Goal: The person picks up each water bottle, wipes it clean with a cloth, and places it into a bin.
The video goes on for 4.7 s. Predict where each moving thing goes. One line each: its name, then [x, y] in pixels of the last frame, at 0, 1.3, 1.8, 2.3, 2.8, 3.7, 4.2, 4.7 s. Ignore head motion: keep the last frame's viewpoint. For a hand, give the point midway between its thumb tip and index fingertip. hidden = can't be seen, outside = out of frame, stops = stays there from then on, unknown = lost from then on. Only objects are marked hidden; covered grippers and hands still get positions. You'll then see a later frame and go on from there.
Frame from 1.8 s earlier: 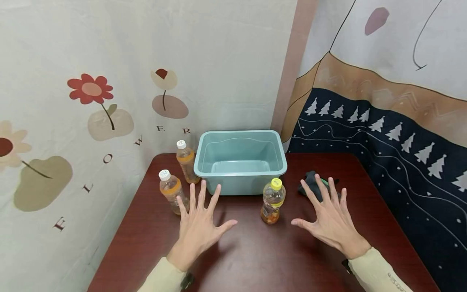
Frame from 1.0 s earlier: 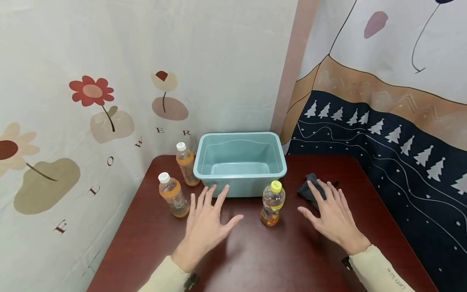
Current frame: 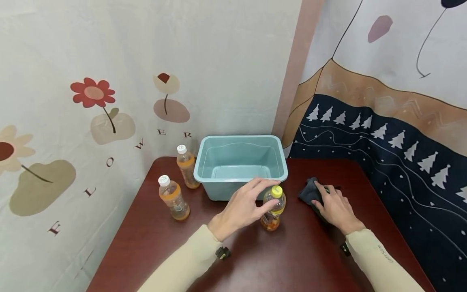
yellow-capped plastic bottle: [273, 208] [260, 210] [257, 211] [254, 212] stops
dark gray cloth: [314, 193] [294, 210] [277, 214] [270, 216] [275, 223] [274, 231] [275, 220] [268, 217]
left hand: [273, 194] [259, 195] [254, 198] [252, 200] stops
right hand: [309, 193] [289, 199] [264, 198] [256, 203] [258, 211] [256, 215] [260, 202] [254, 202]

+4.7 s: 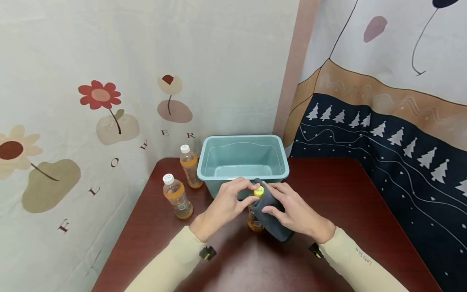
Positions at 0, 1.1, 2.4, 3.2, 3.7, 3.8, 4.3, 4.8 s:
dark gray cloth: [271, 213] [277, 223] [273, 213] [266, 212] [270, 213] [272, 215] [275, 230] [275, 231]
right hand: [256, 199] [260, 212] [258, 202] [251, 200] [257, 202] [257, 203] [257, 219] [259, 220]

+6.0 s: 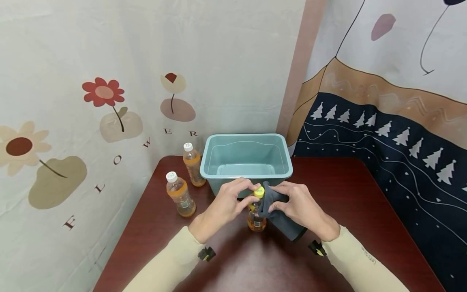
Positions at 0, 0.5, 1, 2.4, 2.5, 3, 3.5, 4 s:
dark gray cloth: [280, 213] [286, 212] [286, 210] [274, 223] [273, 227] [274, 233] [275, 230] [277, 216]
right hand: [261, 199] [270, 199] [271, 198] [258, 210] [257, 212] [255, 218] [258, 213] [258, 200]

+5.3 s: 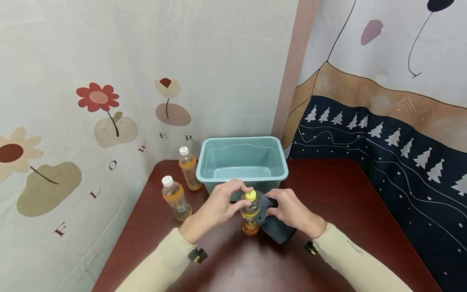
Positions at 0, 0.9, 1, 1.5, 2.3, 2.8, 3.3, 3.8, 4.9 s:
dark gray cloth: [274, 221] [272, 234] [272, 234] [275, 223] [272, 212] [272, 216] [273, 227] [271, 238] [275, 219]
right hand: [256, 208] [252, 219] [252, 219] [254, 209] [250, 199] [253, 204] [255, 213] [253, 223] [255, 203]

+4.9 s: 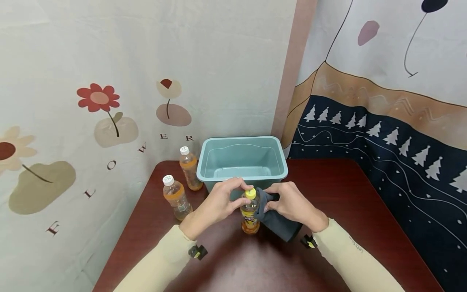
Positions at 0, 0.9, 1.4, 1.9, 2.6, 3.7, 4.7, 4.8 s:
dark gray cloth: [276, 217] [277, 209] [279, 206] [269, 212] [270, 220] [272, 222] [267, 214] [267, 215]
right hand: [256, 202] [257, 193] [261, 191] [249, 198] [253, 207] [252, 205] stops

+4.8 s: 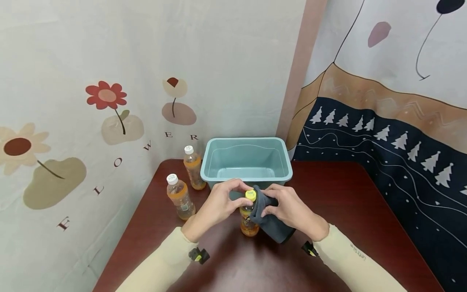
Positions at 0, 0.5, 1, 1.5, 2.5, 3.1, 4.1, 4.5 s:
dark gray cloth: [270, 217] [272, 226] [271, 237] [271, 236] [270, 216] [270, 218] [271, 239] [270, 236]
right hand: [253, 205] [255, 211] [255, 223] [254, 217] [250, 199] [254, 205] [255, 220] [255, 215]

